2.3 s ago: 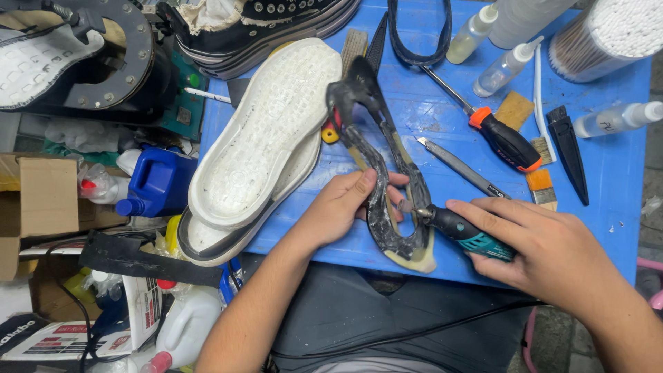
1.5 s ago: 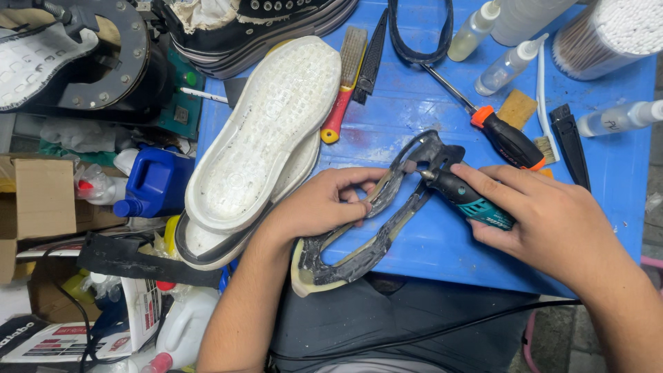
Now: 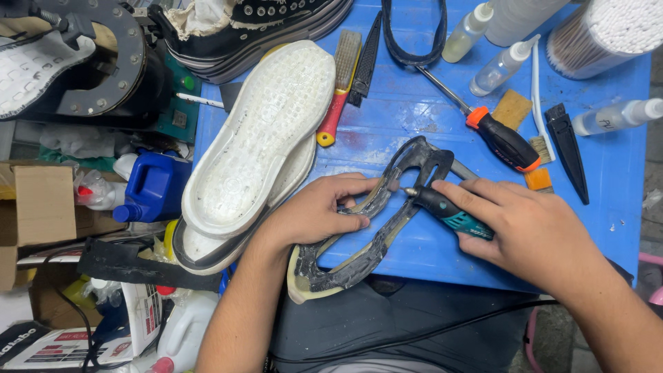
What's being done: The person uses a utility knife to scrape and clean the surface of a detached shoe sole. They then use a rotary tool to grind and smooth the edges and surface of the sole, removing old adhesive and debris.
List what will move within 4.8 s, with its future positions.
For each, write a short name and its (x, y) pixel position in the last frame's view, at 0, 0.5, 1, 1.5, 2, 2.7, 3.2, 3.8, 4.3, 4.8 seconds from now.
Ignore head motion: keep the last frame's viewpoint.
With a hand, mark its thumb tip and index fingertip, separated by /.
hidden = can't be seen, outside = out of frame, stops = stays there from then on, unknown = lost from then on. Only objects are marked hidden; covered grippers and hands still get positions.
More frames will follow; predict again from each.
teal and black rotary tool: (477, 223) (478, 219) (466, 233) (469, 226) (458, 235) (471, 217) (468, 218) (462, 227) (454, 234) (455, 236)
left hand: (365, 228)/(388, 181) (366, 229)/(388, 182) (366, 228)/(384, 181) (365, 225)/(386, 177) (367, 224)/(384, 178) (366, 225)/(387, 178) (365, 225)/(385, 179) (358, 209)/(383, 175) (370, 180)/(376, 165) (368, 180)/(375, 166)
right hand: (459, 239)/(437, 178) (462, 239)/(443, 179) (456, 250)/(432, 194) (456, 246)/(438, 186) (447, 252)/(426, 194) (459, 235)/(444, 175) (453, 236)/(437, 177) (448, 245)/(430, 183) (438, 252)/(417, 194) (440, 253)/(419, 195)

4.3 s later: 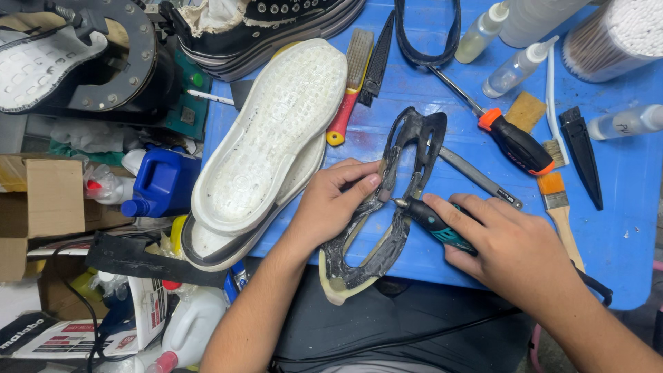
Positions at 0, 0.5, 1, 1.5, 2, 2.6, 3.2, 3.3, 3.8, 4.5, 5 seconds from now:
black cut-out rubber shoe sole: (379, 197) (380, 197) (380, 194) (376, 185) (377, 179) (377, 177) (381, 183) stops
teal and black rotary tool: (463, 236) (464, 238) (463, 239) (458, 235) (452, 241) (457, 237) (476, 238) (477, 236) (474, 235) (466, 244) (462, 243)
left hand: (379, 180)/(385, 165) (377, 180)/(384, 166) (373, 177)/(381, 165) (364, 169)/(372, 159) (361, 169)/(366, 158) (361, 170)/(363, 162) (378, 165)/(374, 149) (381, 165)/(378, 155) (381, 164)/(376, 160) stops
right hand: (446, 254)/(426, 195) (448, 255)/(428, 196) (450, 256)/(426, 196) (444, 254)/(421, 194) (436, 257)/(412, 199) (449, 256)/(422, 199) (468, 259)/(440, 200) (468, 255)/(441, 199) (465, 253)/(438, 199) (451, 262)/(422, 205) (451, 266)/(417, 209)

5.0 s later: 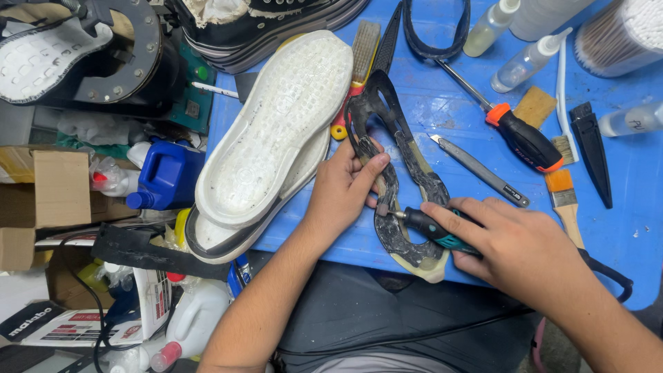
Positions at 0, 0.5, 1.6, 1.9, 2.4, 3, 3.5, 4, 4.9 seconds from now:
teal and black rotary tool: (466, 240) (467, 246) (484, 238) (484, 239) (482, 241) (482, 237) (479, 239) (479, 233) (480, 229)
right hand: (455, 263)/(422, 205) (462, 266)/(419, 218) (474, 262)/(430, 208) (475, 266)/(427, 212) (473, 266)/(428, 216) (471, 257)/(437, 203) (467, 256)/(435, 203) (469, 253)/(438, 200) (468, 243)/(440, 190)

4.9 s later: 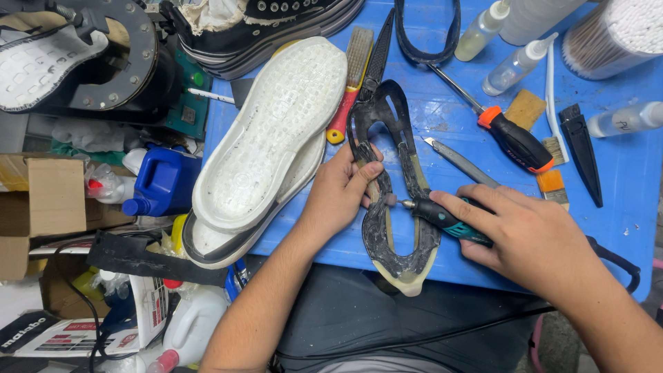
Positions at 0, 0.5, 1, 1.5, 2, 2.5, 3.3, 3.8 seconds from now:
teal and black rotary tool: (476, 231) (475, 247) (470, 247) (470, 243) (492, 259) (508, 269) (516, 229) (467, 204)
left hand: (379, 165)/(378, 159) (379, 164)/(378, 159) (381, 166)/(380, 160) (383, 166)/(381, 161) (382, 165)/(381, 159) (382, 165)/(381, 158) (385, 193)/(353, 126) (453, 308)/(425, 214)
right hand: (465, 245)/(436, 193) (463, 271)/(420, 221) (457, 271)/(409, 229) (456, 268)/(408, 227) (484, 288)/(423, 243) (503, 300)/(443, 251) (497, 257)/(491, 187) (473, 181)/(459, 148)

